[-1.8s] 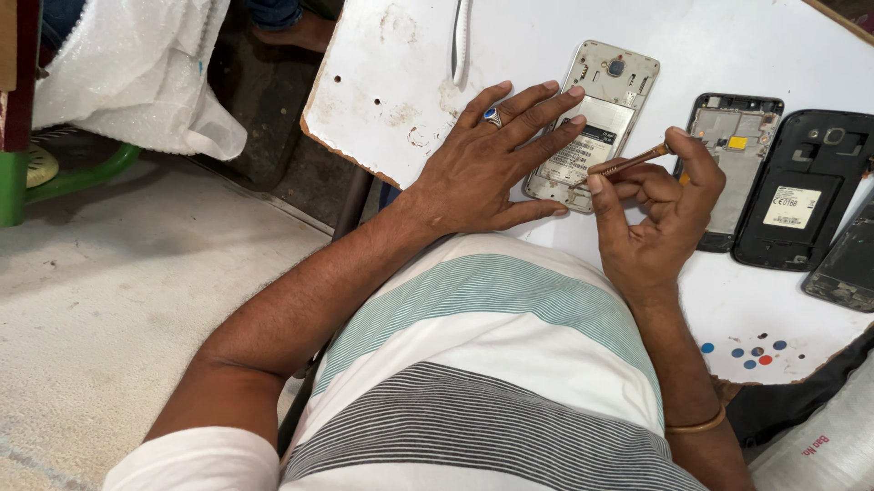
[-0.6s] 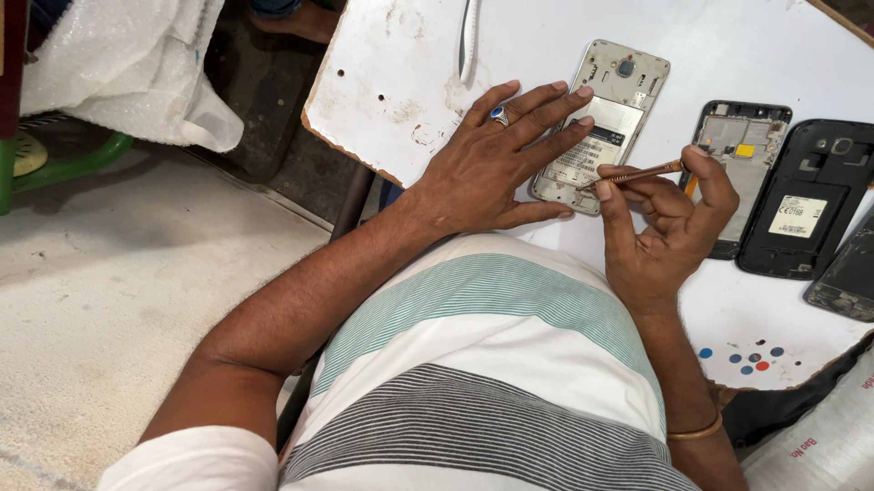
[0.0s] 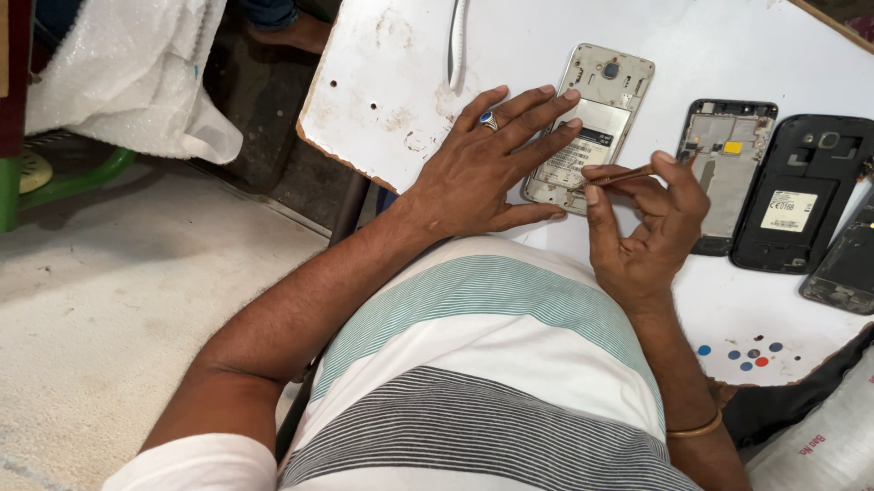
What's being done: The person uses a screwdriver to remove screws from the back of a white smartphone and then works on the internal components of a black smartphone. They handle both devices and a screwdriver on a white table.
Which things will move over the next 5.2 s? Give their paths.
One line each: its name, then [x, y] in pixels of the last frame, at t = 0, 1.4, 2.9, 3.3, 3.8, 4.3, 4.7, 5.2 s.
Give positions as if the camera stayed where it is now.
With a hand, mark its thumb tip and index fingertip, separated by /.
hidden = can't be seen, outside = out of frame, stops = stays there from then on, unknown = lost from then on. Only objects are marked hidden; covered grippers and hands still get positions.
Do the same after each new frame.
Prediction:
white smartphone without back cover: [590, 130] [590, 127] [569, 153] [551, 179] [553, 173] [540, 102] [582, 188] [570, 194]
copper-colored precision screwdriver: [625, 175] [639, 165] [683, 216] [677, 227] [668, 210] [680, 218] [698, 218] [730, 200]
left hand: [559, 224]/[576, 127] [562, 220]/[575, 127] [547, 203]/[602, 110] [526, 228]/[571, 140] [575, 185]/[571, 146] [545, 154]/[580, 125] [586, 185]/[597, 153] [579, 179]/[586, 155]
right hand: [590, 188]/[654, 161] [612, 179]/[677, 151] [639, 227]/[653, 208] [637, 234]/[654, 215] [626, 225]/[642, 204] [638, 226]/[655, 207] [681, 224]/[680, 201] [715, 212]/[841, 193]

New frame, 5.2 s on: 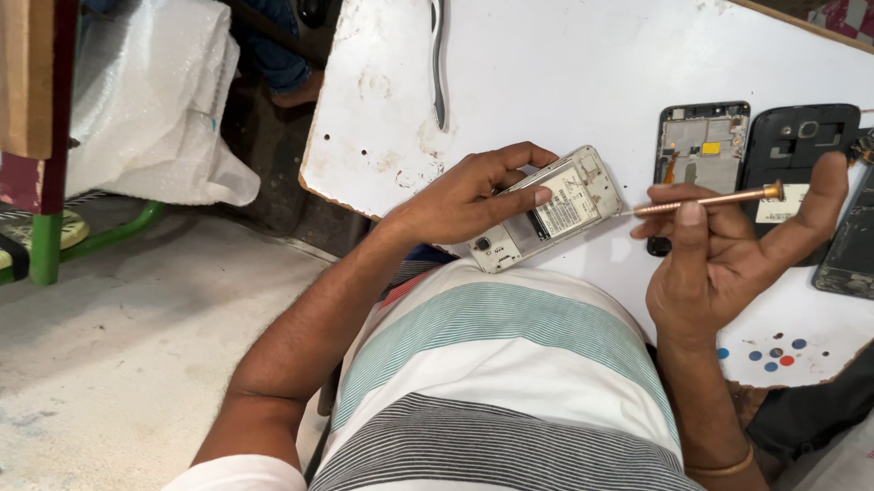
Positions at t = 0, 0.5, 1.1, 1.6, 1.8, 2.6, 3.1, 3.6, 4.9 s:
copper-colored precision screwdriver: [699, 202] [661, 183] [645, 188] [641, 189] [629, 184] [635, 179] stops
right hand: [687, 215]/[806, 186] [657, 185]/[735, 150] [637, 191]/[699, 161] [624, 190]/[689, 160] [609, 184]/[670, 151] [613, 181]/[676, 143] [612, 181]/[678, 139] [609, 182]/[669, 143] [617, 178]/[689, 141]

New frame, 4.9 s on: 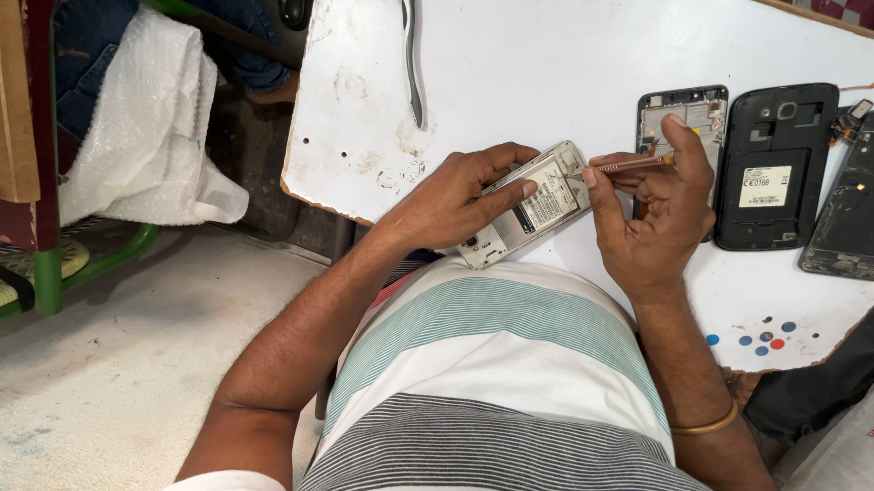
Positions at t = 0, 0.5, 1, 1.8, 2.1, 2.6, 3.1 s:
right hand: [597, 169]/[665, 128] [599, 167]/[666, 128] [582, 172]/[642, 133] [591, 168]/[648, 124] [589, 169]/[648, 129] [586, 171]/[651, 127] [605, 175]/[665, 138]

